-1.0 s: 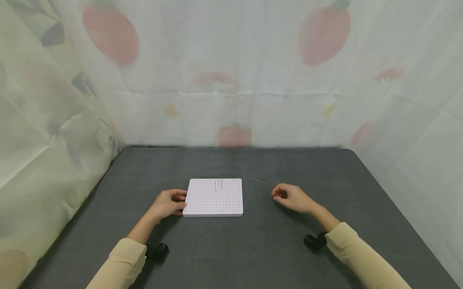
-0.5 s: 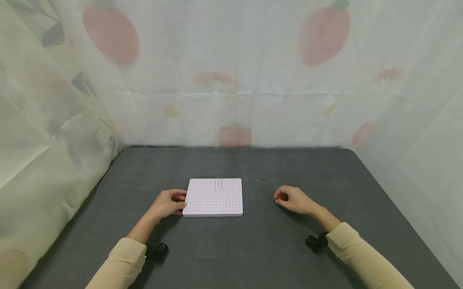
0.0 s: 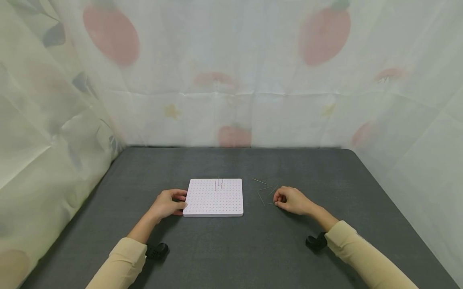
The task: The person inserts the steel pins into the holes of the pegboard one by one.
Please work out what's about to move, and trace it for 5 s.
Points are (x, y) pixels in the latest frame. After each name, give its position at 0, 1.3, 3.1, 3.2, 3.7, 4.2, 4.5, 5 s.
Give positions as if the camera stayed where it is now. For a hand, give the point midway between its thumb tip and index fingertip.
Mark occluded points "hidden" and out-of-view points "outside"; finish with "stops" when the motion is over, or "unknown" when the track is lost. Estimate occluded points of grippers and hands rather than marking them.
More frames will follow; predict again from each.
thin steel pin: (275, 202) (272, 194) (235, 190) (233, 190) (225, 188) (222, 189) stops
right hand: (271, 204) (268, 196) (232, 190) (230, 189) (222, 188) (218, 188) stops

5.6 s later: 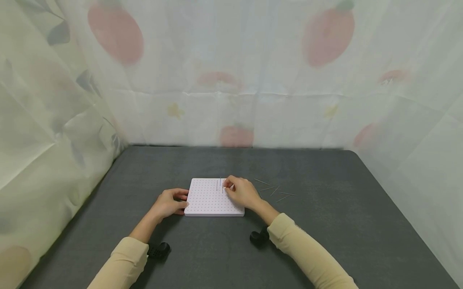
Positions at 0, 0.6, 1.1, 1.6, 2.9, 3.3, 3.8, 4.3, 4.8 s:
right hand: (221, 189) (234, 189) (253, 186) (272, 183) (282, 192) (282, 193) (282, 194) (281, 192) (280, 186)

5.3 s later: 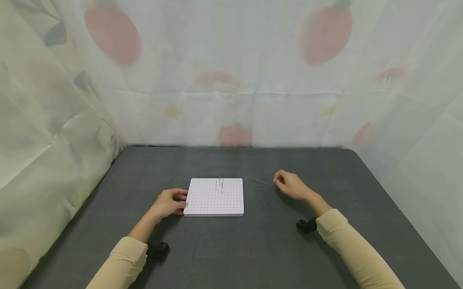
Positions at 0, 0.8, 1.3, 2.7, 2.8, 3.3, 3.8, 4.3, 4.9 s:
thin steel pin: (274, 181) (255, 180) (244, 179) (225, 187) stops
right hand: (270, 183) (251, 181) (240, 180) (221, 187) (221, 187) (221, 189) (222, 189) (228, 187) (244, 189)

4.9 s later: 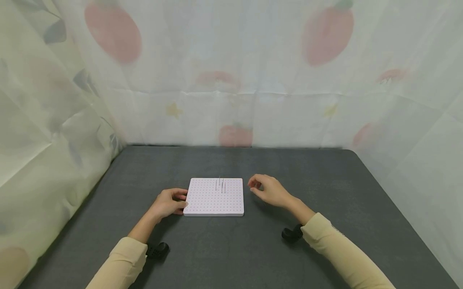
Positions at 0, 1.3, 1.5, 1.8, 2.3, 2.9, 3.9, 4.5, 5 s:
thin steel pin: hidden (282, 198) (282, 198) (282, 198) (282, 198) (282, 198) (270, 186) (255, 184) (244, 181)
right hand: (245, 189) (276, 197) (276, 197) (277, 199) (279, 200) (278, 200) (266, 188) (250, 186) (239, 182)

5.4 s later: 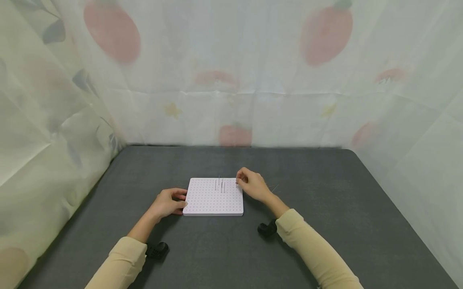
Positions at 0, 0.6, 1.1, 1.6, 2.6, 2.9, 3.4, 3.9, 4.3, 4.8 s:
thin steel pin: (237, 180) (230, 180) (227, 182) stops
right hand: (232, 180) (226, 179) (224, 181) (223, 183) (236, 183) (247, 182) (263, 181) (268, 187) (268, 190) (270, 192)

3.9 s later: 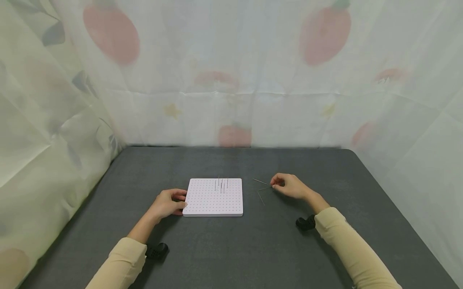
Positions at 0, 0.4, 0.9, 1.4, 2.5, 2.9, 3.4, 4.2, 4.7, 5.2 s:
thin steel pin: (272, 190) (272, 190) (272, 190) (274, 190) (274, 188) (269, 183) (262, 180) (245, 181) (238, 181) (231, 184)
right hand: (268, 187) (268, 190) (270, 192) (270, 193) (270, 189) (265, 185) (257, 181) (241, 182) (234, 181) (227, 183)

